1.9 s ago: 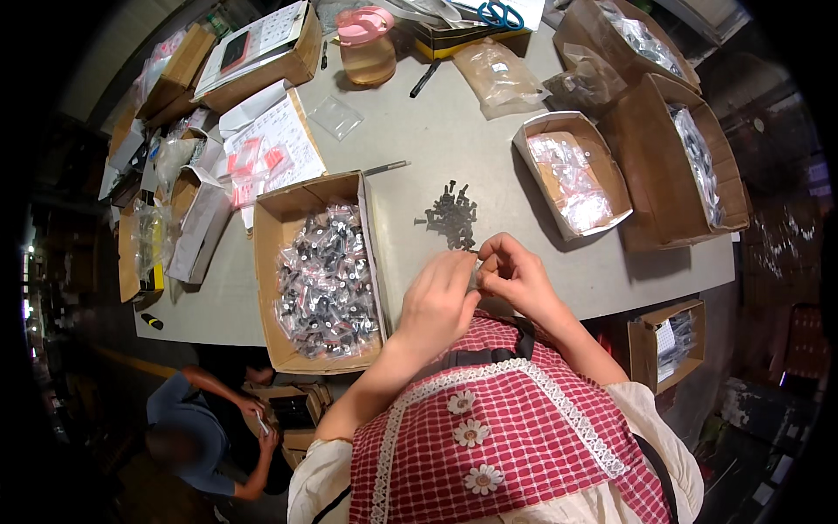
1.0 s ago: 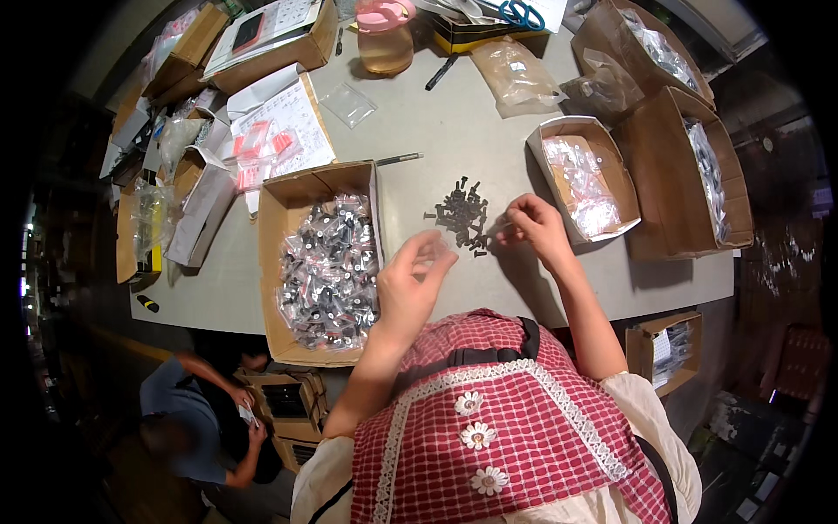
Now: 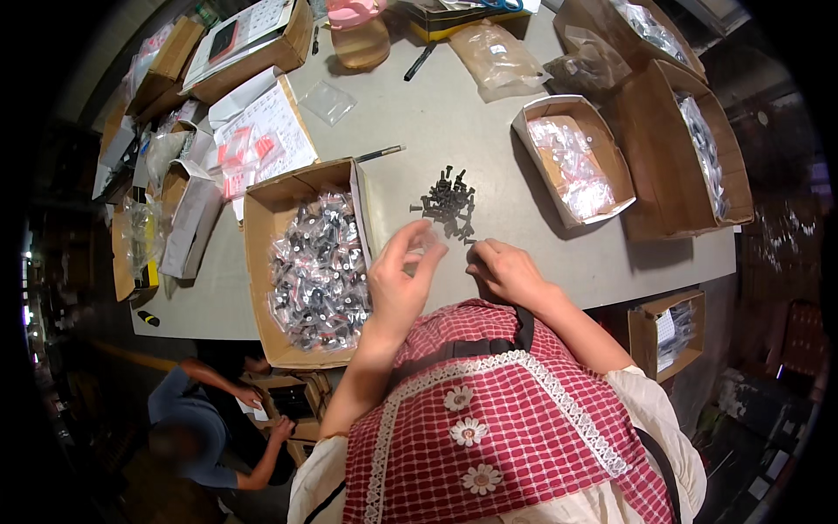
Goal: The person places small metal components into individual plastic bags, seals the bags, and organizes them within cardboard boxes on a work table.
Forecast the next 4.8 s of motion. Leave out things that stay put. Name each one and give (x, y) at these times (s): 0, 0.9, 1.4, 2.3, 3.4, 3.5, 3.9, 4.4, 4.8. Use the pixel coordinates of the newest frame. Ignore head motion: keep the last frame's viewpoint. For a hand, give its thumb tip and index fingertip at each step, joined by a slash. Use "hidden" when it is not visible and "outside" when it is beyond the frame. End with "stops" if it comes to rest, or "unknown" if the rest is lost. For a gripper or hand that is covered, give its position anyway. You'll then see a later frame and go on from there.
small clear plastic bag: (428, 244) (447, 257) (449, 262) (454, 264) (461, 262) (463, 262) (462, 262) (459, 261) (456, 274)
few small black screws: (473, 257) (474, 256) (485, 257) (477, 256) (465, 260) (463, 262) (462, 262) (460, 261) (456, 274)
left hand: (438, 249)/(425, 223) (457, 267)/(449, 231) (462, 277)/(455, 238) (459, 279)/(450, 238) (461, 284)/(456, 241) (459, 282)/(454, 242) (460, 283)/(459, 244) (452, 276)/(453, 238) (454, 287)/(461, 252)
right hand: (469, 270)/(482, 259) (488, 241)/(476, 252) (486, 233)/(472, 247) (489, 257)/(470, 230) (487, 268)/(472, 249) (489, 256)/(476, 234) (479, 255)/(472, 237) (523, 262)/(487, 202) (478, 282)/(469, 267)

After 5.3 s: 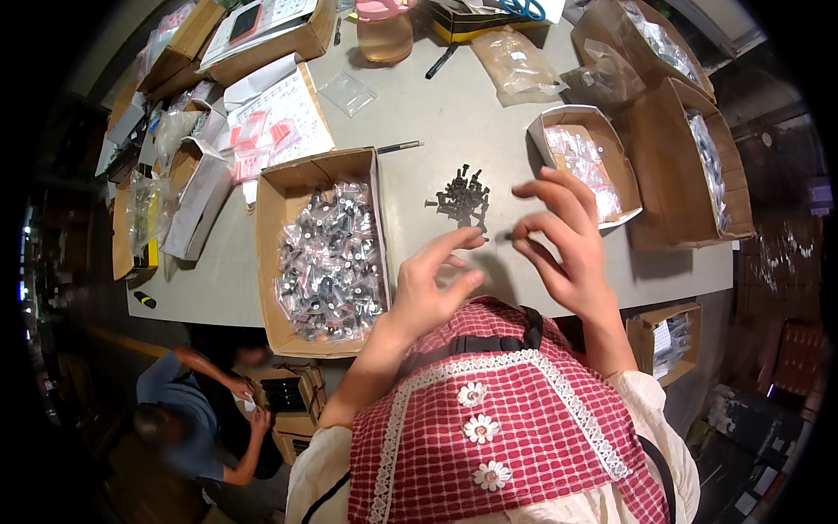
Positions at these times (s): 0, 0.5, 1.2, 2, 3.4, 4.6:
small clear plastic bag: (505, 237) (482, 246) (463, 271) hidden hidden hidden
small clear plastic bag: hidden hidden hidden hidden (474, 231) (449, 256)
few small black screws: (507, 237) (482, 246) hidden hidden hidden hidden
left hand: (476, 269)/(475, 228) (454, 246)/(460, 230) (452, 258)/(451, 260) (390, 249)/(399, 249) (477, 256)/(460, 216) (442, 246)/(447, 246)
right hand: (524, 240)/(527, 233) (495, 240)/(500, 233) (469, 265)/(471, 255) (575, 181)/(585, 177) (549, 208)/(547, 193) (509, 235)/(512, 235)

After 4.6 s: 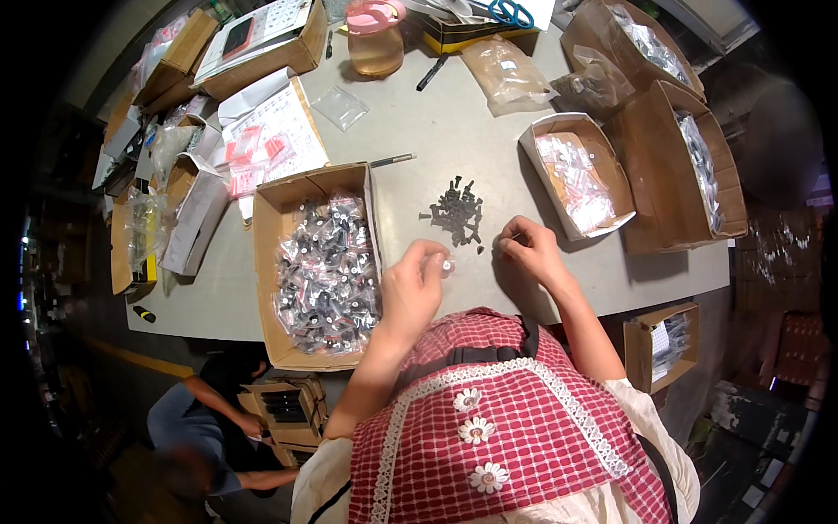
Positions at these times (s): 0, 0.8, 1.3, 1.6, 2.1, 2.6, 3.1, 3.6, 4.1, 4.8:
small clear plastic bag: (445, 266) (452, 276) hidden hidden hidden (460, 265) (457, 264) (459, 265) (458, 263) (471, 257)
few small black screws: (501, 246) (485, 257) (510, 257) (493, 259) (489, 266) (470, 245) (462, 250) (462, 265) (459, 263) (474, 260)
left hand: (438, 256)/(443, 256) (447, 262)/(437, 270) (452, 262)/(438, 271) (451, 258)/(439, 262) (455, 262)/(442, 265) (460, 265)/(452, 260) (459, 267)/(453, 258) (459, 267)/(460, 251) (467, 273)/(466, 252) (463, 268)/(464, 243)
right hand: (505, 244)/(507, 243) (485, 246)/(481, 247) (519, 249)/(506, 260) (507, 253)/(490, 254) (490, 251)/(483, 260) (472, 244)/(484, 262) (474, 249)/(469, 240) (485, 266)/(469, 236) (494, 263)/(475, 245) (495, 265)/(492, 251)

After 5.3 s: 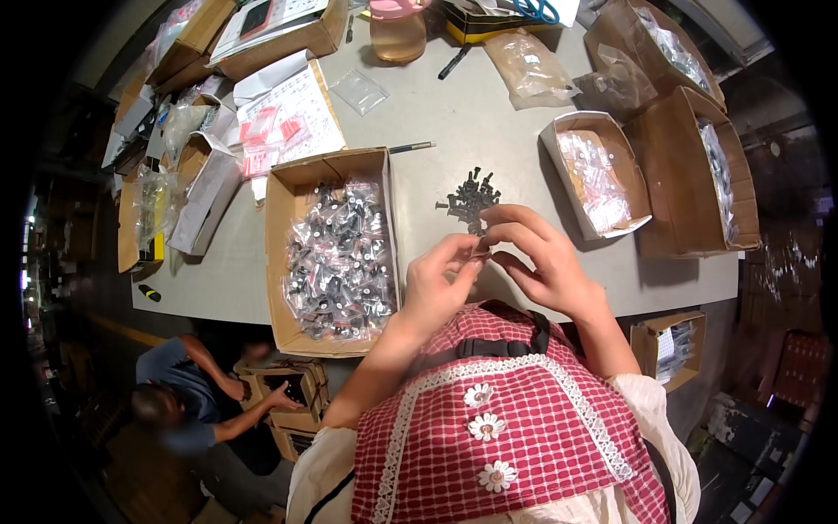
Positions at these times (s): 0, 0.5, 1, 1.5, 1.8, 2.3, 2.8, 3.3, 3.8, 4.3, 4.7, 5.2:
small clear plastic bag: (479, 252) (476, 256) (475, 267) (444, 260) (400, 240) hidden hidden hidden hidden hidden hidden hidden
small clear plastic bag: hidden hidden hidden hidden hidden (605, 189) (507, 240) (440, 227) (441, 223) (445, 223) (447, 225) (460, 230)
few small black screws: (479, 252) (476, 256) (462, 260) (448, 263) (403, 240) hidden hidden hidden hidden hidden hidden hidden
few small black screws: hidden hidden hidden hidden hidden hidden hidden hidden (524, 219) (521, 226) (526, 201) hidden
left hand: (476, 261)/(477, 243) (478, 261)/(480, 245) (466, 261)/(463, 259) (433, 243)/(436, 245) (378, 233)/(379, 228) (414, 235)/(416, 222) (505, 259)/(488, 235) (428, 215)/(425, 209) (433, 214)/(434, 201) (437, 216)/(434, 198) (442, 218)/(430, 197) (457, 228)/(463, 216)
right hand: (497, 260)/(493, 239) (499, 258)/(492, 241) (483, 270)/(484, 255) (540, 218)/(535, 220) (596, 190)/(609, 182) (608, 185)/(611, 176) (528, 233)/(532, 211) (478, 209)/(489, 190) (529, 204)/(522, 206) (526, 212)/(525, 223) (527, 198)/(530, 210) (509, 198)/(517, 190)

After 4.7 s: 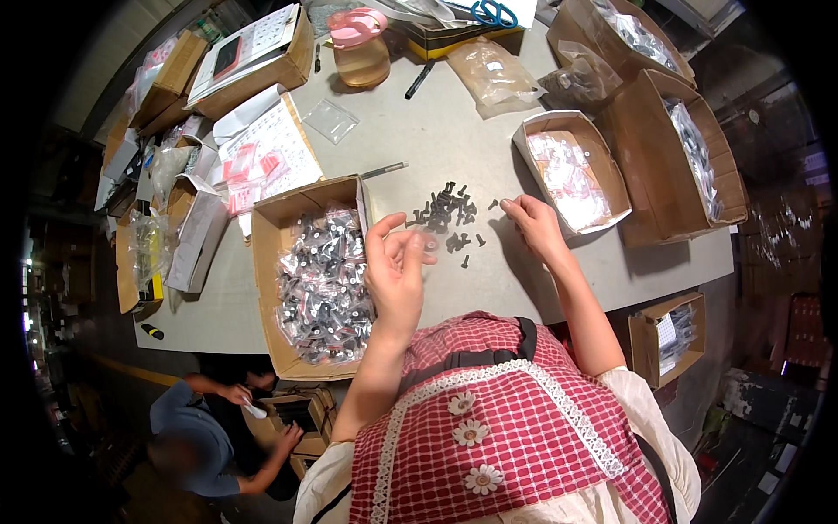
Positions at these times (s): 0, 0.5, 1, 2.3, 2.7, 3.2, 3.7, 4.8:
small clear plastic bag: (424, 242) (438, 246) hidden hidden (467, 260) (470, 262) (468, 268) (477, 271)
few small black screws: (504, 208) hidden hidden (501, 251) (490, 256) (474, 261) (468, 268) (478, 277)
left hand: (418, 236)/(404, 216) (434, 244)/(439, 231) (450, 258)/(446, 262) (471, 265)/(458, 266) (472, 268)/(463, 257) (474, 270)/(471, 253) (474, 272)/(476, 253) (465, 265)/(465, 260)
right hand: (505, 205)/(509, 216) (488, 207)/(495, 198) (500, 217)/(507, 207) (500, 245)/(499, 243) (495, 258)/(489, 251) (497, 268)/(482, 245) (496, 269)/(481, 255) (485, 264)/(485, 250)

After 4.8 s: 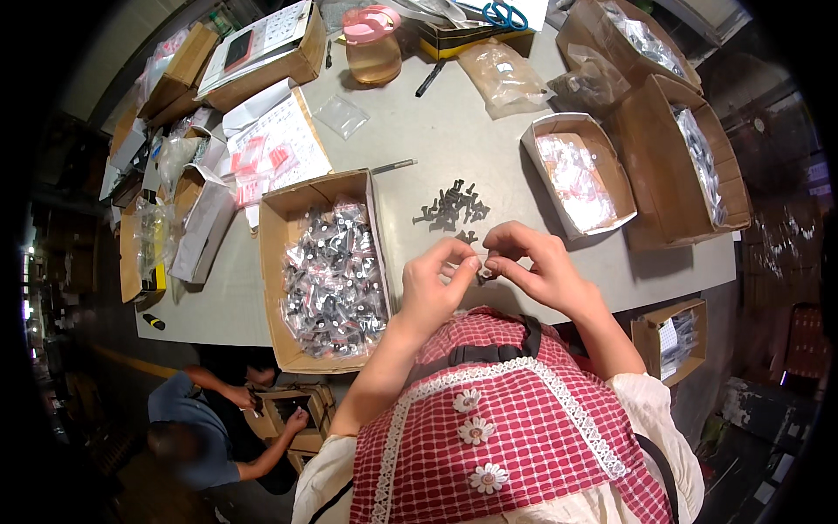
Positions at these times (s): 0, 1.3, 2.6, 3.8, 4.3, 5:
small clear plastic bag: hidden (579, 187) (465, 258) (448, 246) stops
few small black screws: hidden hidden hidden (465, 235) (501, 240) (508, 235)
left hand: (472, 262)/(472, 257) (392, 229)/(401, 221) (463, 256)/(467, 243) (433, 235)/(437, 224) (441, 238)/(445, 228) (444, 240)/(448, 229)
right hand: (492, 261)/(492, 247) (581, 181)/(582, 181) (478, 263)/(474, 254) (468, 238)/(476, 231) (506, 235)/(501, 228) (517, 220)/(504, 221)

